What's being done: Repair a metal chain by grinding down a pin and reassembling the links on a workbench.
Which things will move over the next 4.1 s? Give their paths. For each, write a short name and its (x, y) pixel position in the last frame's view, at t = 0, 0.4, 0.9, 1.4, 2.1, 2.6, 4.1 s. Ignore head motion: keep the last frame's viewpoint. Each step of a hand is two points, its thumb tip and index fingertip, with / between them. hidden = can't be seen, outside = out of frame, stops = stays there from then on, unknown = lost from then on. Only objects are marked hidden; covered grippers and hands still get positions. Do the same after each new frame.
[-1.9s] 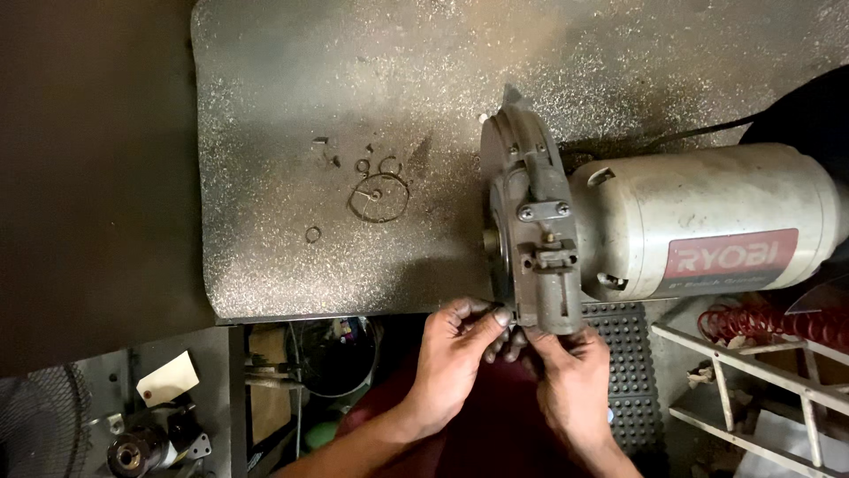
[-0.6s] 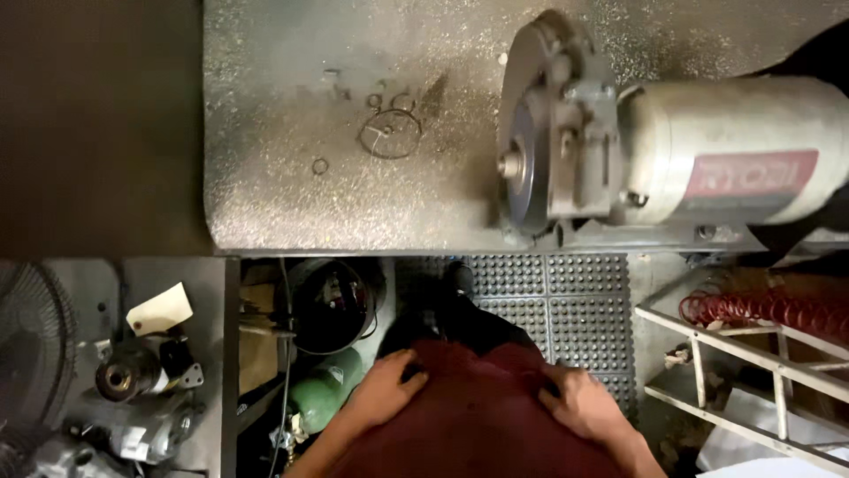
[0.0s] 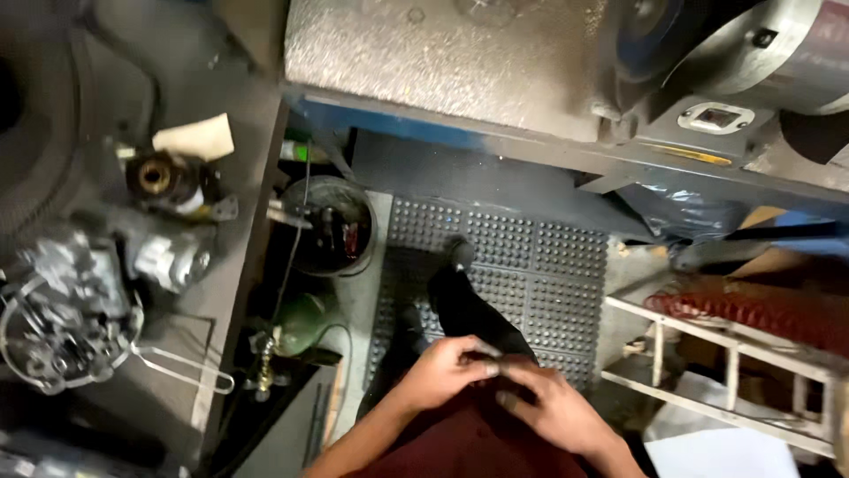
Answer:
small metal wire clip: hidden hidden hidden hidden hidden (455, 186) (711, 89)
left hand: (494, 369)/(499, 359) (446, 374)/(461, 362) (444, 305)/(449, 295) (435, 253)/(436, 250) (420, 248)/(423, 241) (434, 239)/(435, 233) (706, 93)/(698, 96)
right hand: (498, 397)/(482, 372) (513, 396)/(501, 355) (480, 284)/(473, 278) (491, 201)/(490, 201) (486, 136)/(493, 136) (454, 189)/(451, 184) (730, 96)/(725, 98)

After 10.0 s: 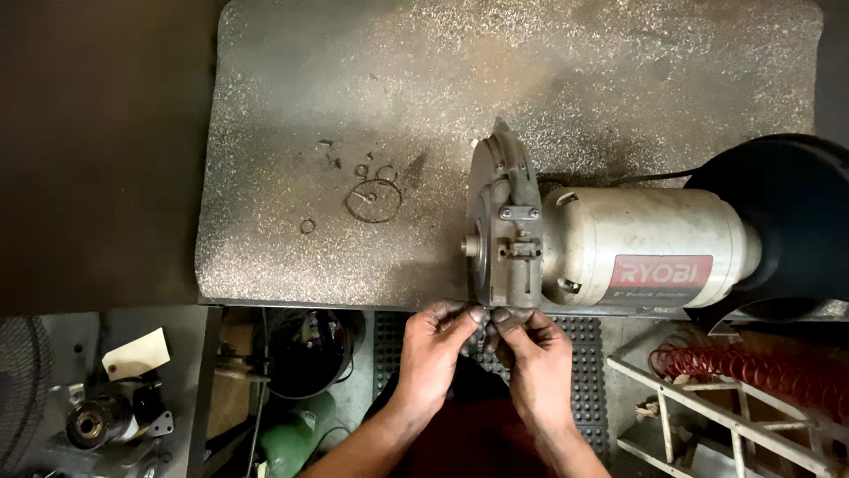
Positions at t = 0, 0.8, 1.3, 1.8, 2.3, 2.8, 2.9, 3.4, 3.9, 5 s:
left hand: (480, 313)/(482, 312) (479, 319)/(484, 317) (478, 316)/(476, 319) (473, 310)/(478, 315) (476, 315)/(473, 331) (477, 318)/(473, 329) (477, 316)/(478, 318) (476, 308)/(477, 320) (478, 312)/(479, 318) (482, 325)/(479, 333)
right hand: (500, 314)/(498, 313) (501, 323)/(499, 329) (502, 320)/(499, 331) (496, 316)/(498, 322) (500, 326)/(500, 331) (497, 328)/(504, 343) (498, 323)/(500, 330) (497, 315)/(498, 322) (500, 320)/(501, 329) (502, 343)/(510, 339)

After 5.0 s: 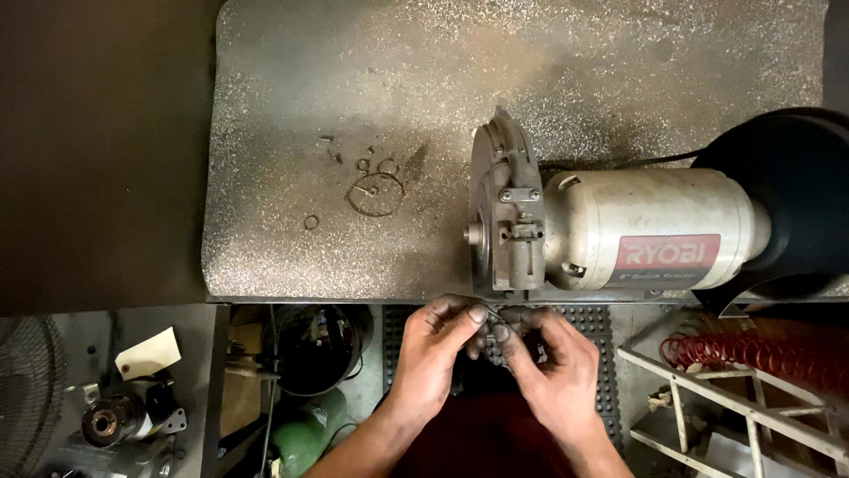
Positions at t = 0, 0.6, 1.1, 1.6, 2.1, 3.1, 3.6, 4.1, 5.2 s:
small metal wire clip: (492, 316) (486, 297) (503, 345) (478, 349) (367, 356) outside hidden hidden hidden
left hand: (484, 313)/(482, 321) (479, 297)/(480, 299) (497, 354)/(494, 328) (476, 364)/(481, 350) (362, 367)/(361, 355) outside outside (207, 330)/(195, 349) (351, 238)/(349, 236)
right hand: (504, 330)/(512, 326) (499, 306)/(498, 310) (512, 357)/(508, 362) (495, 360)/(494, 374) (382, 357)/(384, 352) outside outside (250, 342)/(251, 333) (364, 251)/(363, 242)

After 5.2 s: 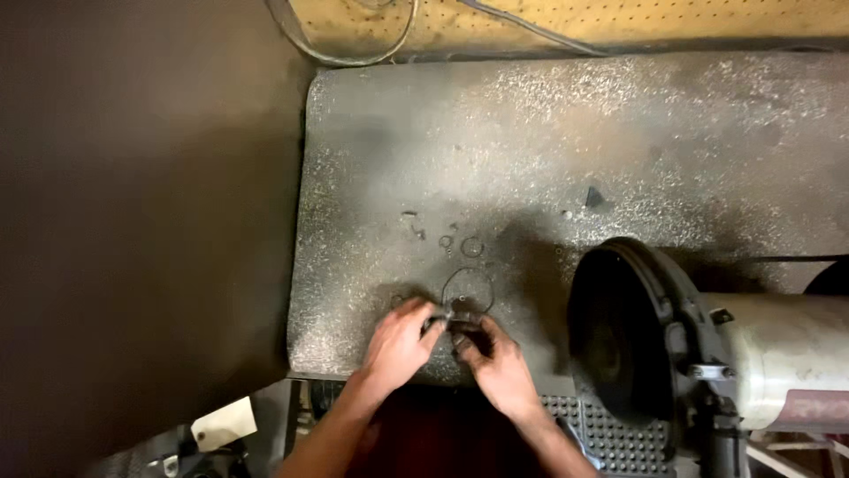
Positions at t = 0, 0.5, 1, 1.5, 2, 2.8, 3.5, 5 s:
thin metal pin with looped head: (460, 303) (466, 292) (473, 292) (563, 421) (655, 462) (648, 461) (644, 466) (642, 456)
small metal ring: (446, 242) (447, 235) (462, 280) hidden hidden (466, 321) stops
left hand: (442, 322)/(437, 316) (444, 250)/(442, 234) (461, 288)/(462, 279) (545, 408)/(543, 407) (630, 444)/(639, 436) (619, 440)/(621, 435) (618, 444)/(619, 436) (609, 434)/(611, 430)
right hand: (460, 340)/(456, 328) (469, 298)/(481, 289) (474, 309)/(477, 297) (548, 424)/(545, 433) (648, 455)/(648, 473) (644, 459)/(639, 458) (637, 466)/(635, 460) (646, 453)/(644, 470)

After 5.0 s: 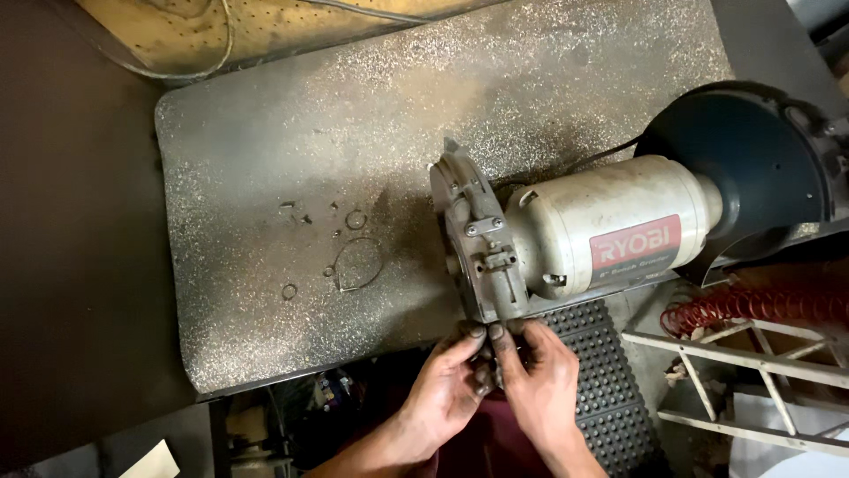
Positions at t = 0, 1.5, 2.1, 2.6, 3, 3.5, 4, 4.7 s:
thin metal pin with looped head: (487, 329) (489, 330) (501, 333) (501, 343) (495, 329) (498, 341) (491, 333) (494, 342)
left hand: (482, 333)/(485, 330) (486, 335)/(489, 329) (498, 338)/(506, 340) (494, 347)/(494, 345) (492, 332)/(491, 326) (489, 346)/(488, 345) (488, 336)/(490, 326) (487, 336)/(491, 328)
right hand: (499, 329)/(505, 347) (501, 335)/(506, 342) (510, 334)/(508, 342) (514, 342)/(516, 351) (506, 333)/(509, 334) (513, 343)/(514, 347) (501, 335)/(507, 344) (500, 335)/(505, 341)

